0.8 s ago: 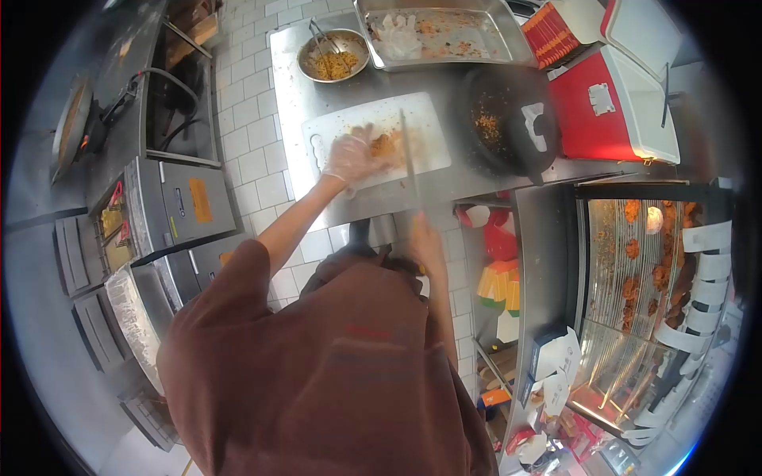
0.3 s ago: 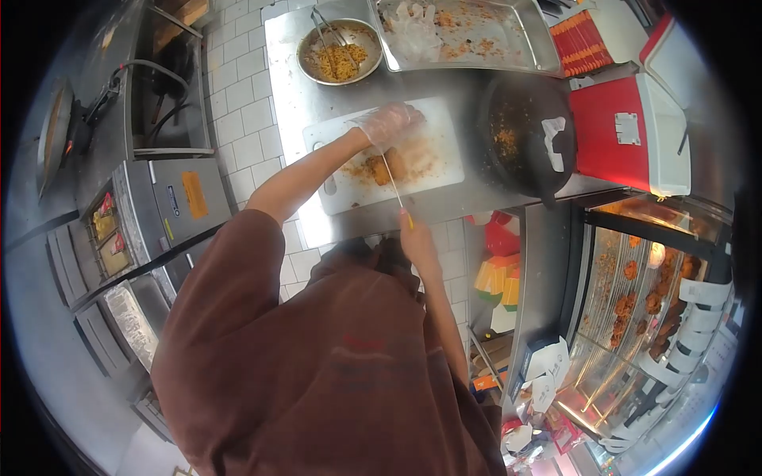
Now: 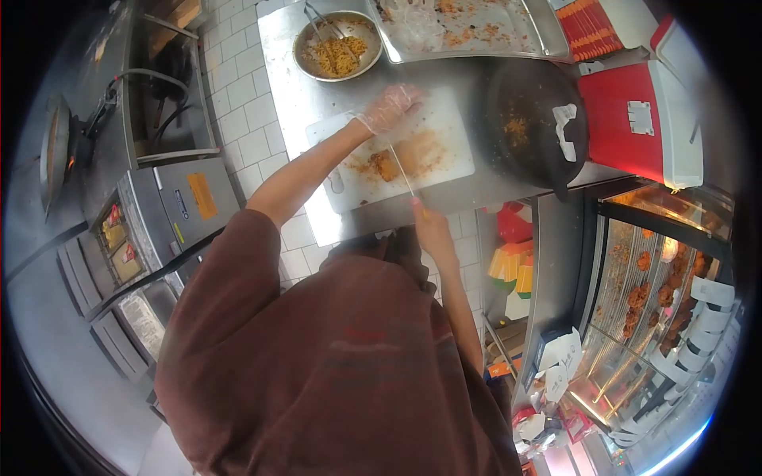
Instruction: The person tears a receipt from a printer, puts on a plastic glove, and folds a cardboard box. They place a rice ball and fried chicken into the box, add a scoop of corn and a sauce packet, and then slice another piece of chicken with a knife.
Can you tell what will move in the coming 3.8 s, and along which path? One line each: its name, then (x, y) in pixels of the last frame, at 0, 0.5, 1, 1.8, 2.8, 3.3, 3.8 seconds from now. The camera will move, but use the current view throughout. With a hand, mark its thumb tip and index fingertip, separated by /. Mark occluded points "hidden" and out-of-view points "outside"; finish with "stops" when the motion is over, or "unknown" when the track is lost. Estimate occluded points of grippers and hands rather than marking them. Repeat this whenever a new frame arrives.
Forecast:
yellow-handled knife: (405, 177) (418, 173) (415, 181) (399, 184) (394, 184) (461, 189) (461, 179)
left hand: (420, 105)/(425, 96) (427, 95)/(431, 84) (420, 107)/(423, 94) (403, 108)/(407, 95) (389, 110)/(391, 96) (388, 194)/(420, 167) (403, 169)/(407, 158)
right hand: (416, 200)/(418, 218) (428, 196)/(429, 210) (427, 204)/(433, 224) (413, 207)/(419, 226) (410, 207)/(420, 227) (461, 213)/(454, 225) (467, 236)/(472, 232)

